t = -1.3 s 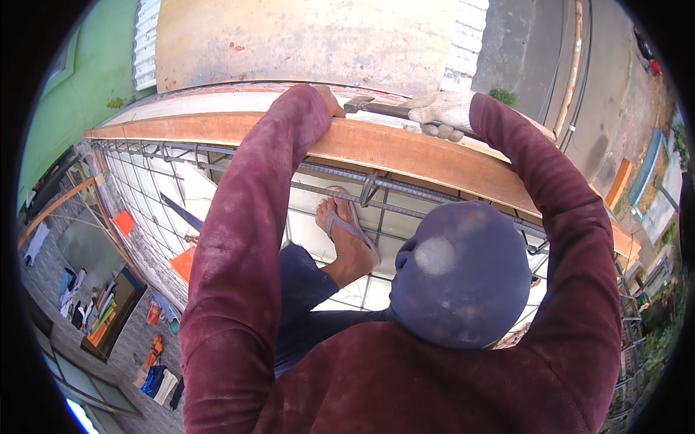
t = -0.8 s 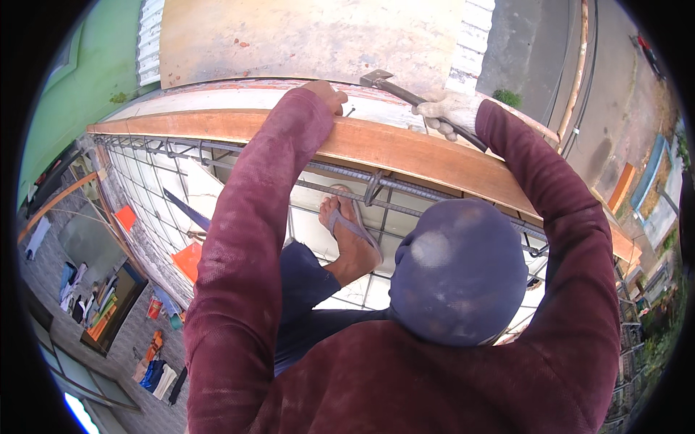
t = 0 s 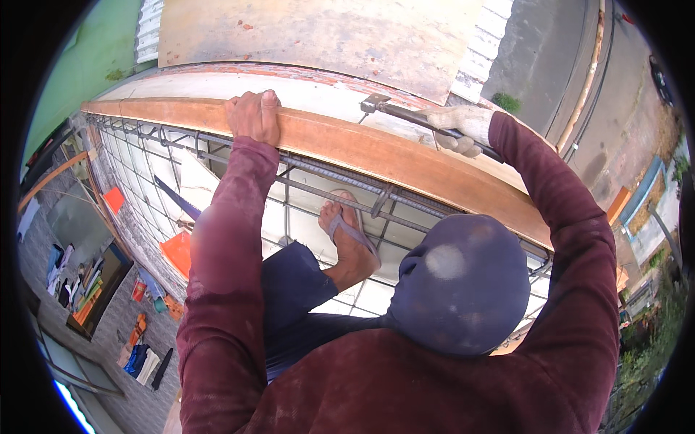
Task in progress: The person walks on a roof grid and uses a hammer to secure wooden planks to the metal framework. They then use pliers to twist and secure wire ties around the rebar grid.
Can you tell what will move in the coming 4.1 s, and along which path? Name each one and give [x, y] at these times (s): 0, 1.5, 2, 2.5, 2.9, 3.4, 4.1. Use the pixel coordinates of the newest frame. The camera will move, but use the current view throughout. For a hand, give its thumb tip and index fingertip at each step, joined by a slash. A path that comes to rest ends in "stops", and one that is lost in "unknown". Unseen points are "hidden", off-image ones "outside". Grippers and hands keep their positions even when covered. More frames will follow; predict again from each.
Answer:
claw hammer with dark handle: [421, 120] [428, 126] [444, 116] [420, 131] [421, 132] [432, 112] [416, 146]
right hand: [431, 115]/[417, 124] [436, 123]/[445, 143] [437, 110]/[427, 117] [430, 129]/[416, 135] [432, 131]/[420, 142] [434, 116]/[431, 128] [423, 137]/[408, 143]

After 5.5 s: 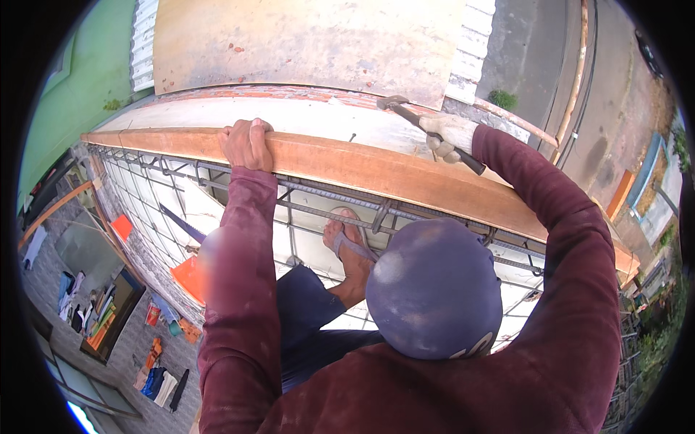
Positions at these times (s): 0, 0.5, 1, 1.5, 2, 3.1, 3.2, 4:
claw hammer with dark handle: [427, 126] [411, 138] [424, 131] [431, 129] [410, 150] [404, 145] [401, 146] [406, 129]
right hand: [421, 124]/[419, 136] [419, 139]/[409, 149] [430, 128]/[428, 146] [426, 122]/[431, 138] [420, 139]/[415, 153] [420, 128]/[423, 143] [418, 132]/[422, 148] [409, 128]/[412, 152]

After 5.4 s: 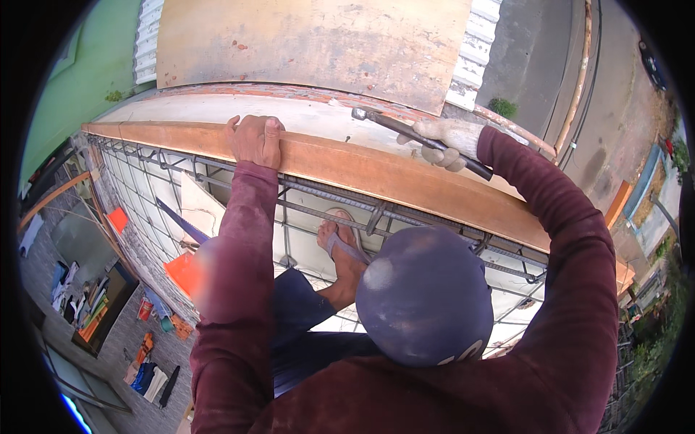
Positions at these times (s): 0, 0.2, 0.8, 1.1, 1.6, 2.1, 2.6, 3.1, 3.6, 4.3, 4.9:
claw hammer with dark handle: [413, 133] [412, 140] [403, 157] [406, 145] [403, 153] [404, 144] [415, 146] [430, 126] [399, 149] [430, 135] [406, 146]
right hand: [416, 120]/[407, 144] [413, 135]/[404, 151] [411, 146]/[401, 153] [410, 141]/[406, 156] [408, 148]/[399, 155] [414, 140]/[406, 154] [418, 145]/[407, 155] [421, 124]/[419, 139] [410, 137]/[396, 151] [422, 128]/[427, 144] [416, 138]/[421, 155]

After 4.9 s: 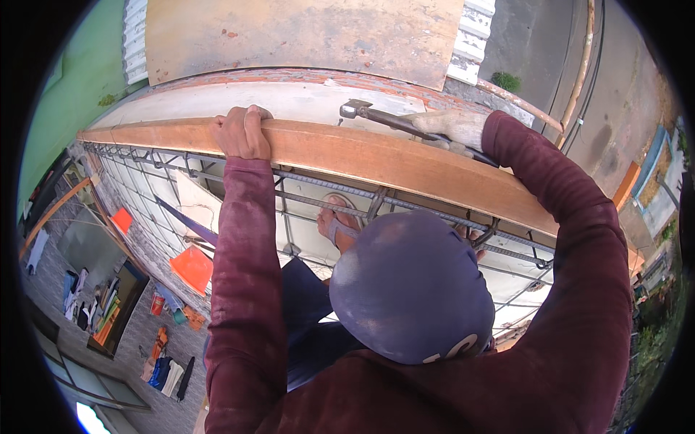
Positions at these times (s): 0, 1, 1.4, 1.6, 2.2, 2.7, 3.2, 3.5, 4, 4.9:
claw hammer with dark handle: [408, 126] [438, 108] [429, 117] [417, 132] [522, 137] [516, 131] [468, 133] [450, 146] [376, 221] [311, 284]
thin tie wire: hidden hidden hidden hidden hidden [195, 211] [195, 211] [195, 211] [176, 211] [99, 279]
left hand: [256, 112]/[269, 122] [256, 108]/[269, 116] [255, 110]/[268, 118] [258, 104]/[265, 114] [367, 78]/[346, 98] [365, 78]/[344, 80] [118, 218]/[113, 201] [156, 286]/[157, 279] [186, 202]/[177, 194] [116, 251]/[125, 246]
right hand: [419, 118]/[425, 135] [427, 109]/[420, 119] [418, 118]/[411, 131] [425, 122]/[415, 134] [514, 151]/[506, 145] [495, 157]/[500, 148] [477, 147]/[478, 129] [482, 141]/[484, 125] [330, 237]/[330, 215] [137, 252]/[123, 278]

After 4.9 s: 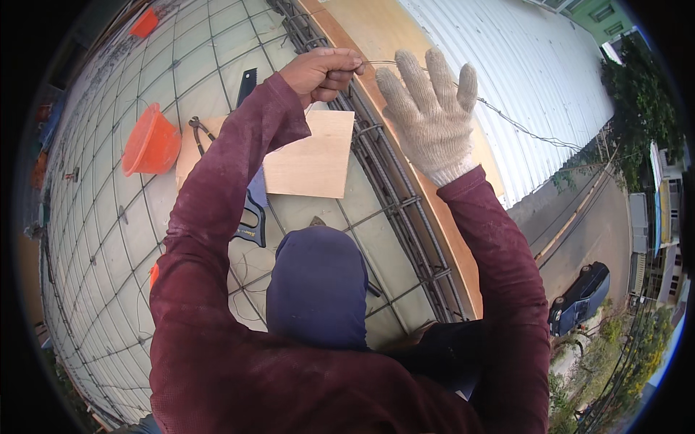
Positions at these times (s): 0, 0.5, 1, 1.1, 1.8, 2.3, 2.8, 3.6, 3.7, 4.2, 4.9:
thin tie wire: [434, 74] [514, 142] [519, 212] [527, 209] [507, 215] [509, 206] [475, 211] [526, 228] [532, 229] [493, 189] [447, 220]
left hand: [354, 59]/[355, 74] [482, 137]/[465, 150] [500, 181]/[489, 178] [507, 194]/[497, 190] [507, 219]/[506, 210] [507, 214]/[502, 207] [469, 193]/[468, 196] [531, 154]/[533, 147] [549, 140]/[550, 134] [568, 138]/[573, 131] [441, 201]/[425, 197]
right hand: [393, 113]/[377, 83] [542, 164]/[536, 149] [540, 245]/[532, 236] [558, 235]/[553, 225] [513, 238]/[507, 239] [518, 227]/[516, 231] [482, 228]/[479, 220] [551, 190]/[547, 194] [566, 181]/[563, 189] [567, 175]/[558, 166] [454, 231]/[444, 218]

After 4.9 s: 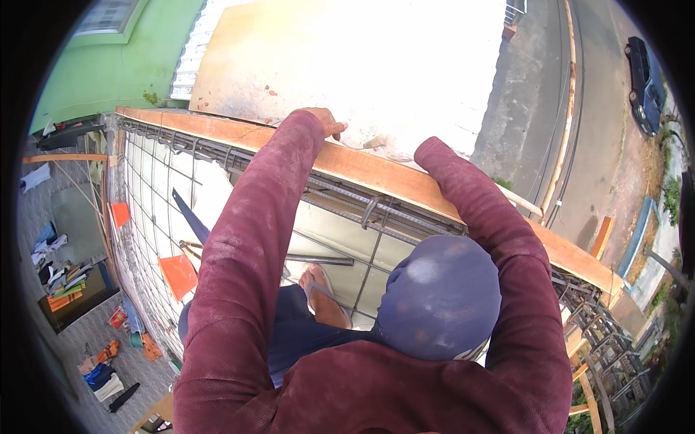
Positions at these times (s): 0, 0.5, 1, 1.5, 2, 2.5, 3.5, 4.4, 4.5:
thin tie wire: [352, 145] [354, 141] [354, 134] [368, 103] [367, 135] [378, 111] [345, 81] [382, 130] [382, 131]
left hand: [348, 128]/[337, 137] [349, 127]/[335, 140] [349, 125]/[335, 133] [362, 92]/[364, 93] [339, 118]/[344, 114] [375, 127]/[374, 126] [356, 130]/[351, 131] [374, 141]/[387, 140] [375, 143]/[388, 141]
right hand: [392, 138]/[372, 136] [388, 147]/[371, 147] [379, 144]/[373, 147] [361, 132]/[362, 130] [374, 125]/[375, 124] [370, 122]/[368, 115] [396, 143]/[392, 140] [383, 122]/[380, 116] [380, 126]/[377, 117]

